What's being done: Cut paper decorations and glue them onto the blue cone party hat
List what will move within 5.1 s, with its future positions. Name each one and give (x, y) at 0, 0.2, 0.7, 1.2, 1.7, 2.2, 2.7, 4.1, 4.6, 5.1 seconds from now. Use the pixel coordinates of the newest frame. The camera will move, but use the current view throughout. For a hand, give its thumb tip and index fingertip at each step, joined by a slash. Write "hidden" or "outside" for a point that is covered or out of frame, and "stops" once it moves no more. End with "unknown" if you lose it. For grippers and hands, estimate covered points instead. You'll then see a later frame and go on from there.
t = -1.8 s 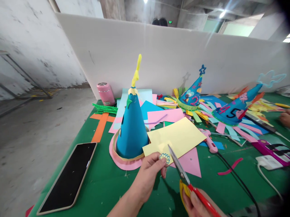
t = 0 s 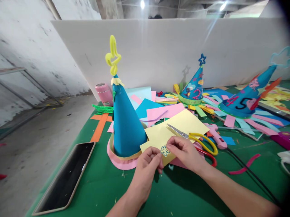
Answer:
small yellow paper flower cutout: (165, 151) (164, 153) (165, 153) (169, 157) (173, 162) (180, 167) hidden (169, 148) (128, 136) (116, 129)
pink hot glue gun: (215, 134) (215, 134) (215, 134) (215, 134) (213, 132) (214, 128) (216, 122) (206, 115) (159, 120) (156, 107)
pale yellow paper sheet: (173, 134) (173, 134) (173, 134) (173, 134) (173, 134) (173, 134) (179, 132) (179, 145) (161, 159) (161, 159)
left hand: (161, 152)/(161, 156) (162, 152)/(160, 157) (164, 153)/(160, 158) (167, 157)/(165, 164) (164, 164)/(170, 166) (173, 170)/(178, 167) (172, 144)/(175, 145) (162, 152)/(166, 153) (122, 141)/(125, 140) (112, 133)/(113, 135)
right hand: (167, 145)/(169, 150) (166, 147)/(168, 152) (174, 137)/(173, 142) (221, 123)/(223, 120) (212, 137)/(216, 133) unknown

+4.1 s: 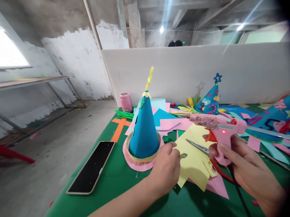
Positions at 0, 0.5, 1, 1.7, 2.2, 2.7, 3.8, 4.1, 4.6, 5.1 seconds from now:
small yellow paper flower cutout: (184, 156) (149, 138) (139, 131) (151, 133) (157, 133) (156, 134) (154, 135) stops
pink hot glue gun: (222, 128) (178, 127) (175, 116) (190, 117) (177, 129) (173, 127) (174, 126) (176, 128) (181, 127) (182, 120)
pale yellow paper sheet: (194, 154) (186, 156) stops
left hand: (176, 159)/(181, 161) (143, 142)/(146, 141) (135, 133)/(136, 136) (144, 136)/(147, 137) (151, 135)/(153, 136) (151, 137)/(153, 138) (148, 139)/(151, 139) stops
right hand: (221, 145)/(218, 142) (179, 146)/(177, 135) (171, 123)/(173, 118) (188, 130)/(191, 126) (179, 149)/(176, 135) (175, 144)/(173, 128) (175, 145)/(174, 131) (177, 146)/(176, 135) (183, 145)/(183, 139) (185, 129)/(184, 127)

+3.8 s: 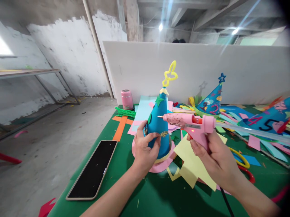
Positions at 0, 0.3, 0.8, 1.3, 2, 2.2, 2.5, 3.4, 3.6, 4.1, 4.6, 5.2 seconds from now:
small yellow paper flower cutout: (164, 134) (163, 134) (163, 133) (163, 134) (163, 133) (162, 132) (159, 128) (161, 123) (162, 120) (161, 118) (159, 117) (157, 117)
pink hot glue gun: (194, 125) (195, 126) (200, 126) (199, 118) (229, 140) (224, 141) (221, 137) stops
left hand: (158, 138)/(161, 138) (157, 138)/(160, 138) (158, 137)/(160, 138) (157, 137)/(160, 137) (158, 137)/(161, 136) (158, 137)/(160, 137) (155, 133)/(157, 133) (156, 124)/(158, 127) (152, 122)/(152, 123) (157, 114)/(152, 104) (160, 119)/(152, 106) (158, 117)/(152, 106)
right hand: (193, 144)/(190, 130) (194, 145)/(191, 134) (200, 145)/(198, 138) (200, 128)/(197, 125) (231, 146)/(231, 145) (229, 145)/(232, 143) (194, 136)/(191, 131) (167, 122)/(167, 125) (169, 119)/(168, 123) (165, 117)/(165, 121) (164, 117)/(164, 122) (165, 117)/(168, 117)

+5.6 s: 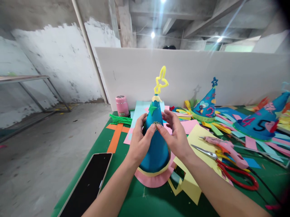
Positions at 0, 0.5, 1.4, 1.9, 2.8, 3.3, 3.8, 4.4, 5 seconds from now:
pink hot glue gun: (226, 147) (226, 147) (226, 147) (226, 147) (226, 147) (226, 147) (226, 147) (242, 151) (241, 150)
left hand: (154, 124)/(149, 113) (154, 124)/(149, 113) (153, 125)/(149, 114) (149, 123)/(149, 114) (147, 122)/(149, 114) unknown
right hand: (159, 125)/(164, 111) (158, 125)/(163, 112) (157, 125)/(163, 113) (157, 126)/(164, 112) (156, 128)/(165, 111) (225, 132)/(227, 120) (257, 166)/(255, 157) (259, 174)/(258, 166) (256, 173)/(257, 165)

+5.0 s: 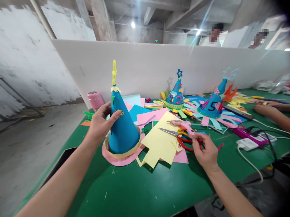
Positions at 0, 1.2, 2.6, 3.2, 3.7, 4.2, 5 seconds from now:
pink hot glue gun: (186, 127) (199, 109) (198, 120) (200, 124) stops
blue paper strip: (200, 134) (200, 134) (200, 134) (200, 134) (205, 133) (188, 138) (149, 148)
left hand: (119, 111)/(115, 104) (169, 173)/(173, 160) (170, 172)/(172, 159) (175, 170)/(176, 156) (197, 159)/(189, 145) (191, 154)/(186, 142) (147, 145)/(152, 160)
right hand: (194, 140)/(194, 135) (209, 125)/(209, 117) (200, 134)/(198, 129) (201, 138)/(204, 137) (208, 131)/(211, 132) unknown

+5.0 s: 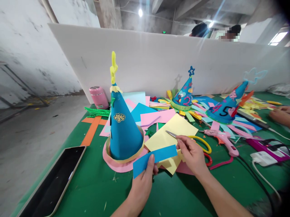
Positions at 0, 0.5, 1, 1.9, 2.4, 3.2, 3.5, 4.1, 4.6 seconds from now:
blue paper strip: (155, 158) (155, 161) (156, 155) (153, 165) (156, 165) (156, 164) (154, 164) (147, 163) (145, 161)
left hand: (154, 155)/(158, 173) (156, 157)/(158, 173) (148, 153)/(151, 158) (159, 161)/(160, 168) (162, 162)/(164, 166) (163, 162)/(162, 168) (162, 162)/(160, 171) (159, 158)/(157, 171) (157, 156)/(155, 170)
right hand: (180, 143)/(176, 139) (174, 150)/(170, 144) (174, 149)/(172, 146) (197, 139)/(197, 134) (199, 143)/(196, 139) (183, 151)/(180, 144) (169, 161)/(167, 163) (199, 146)/(198, 141) (199, 144)/(199, 141)

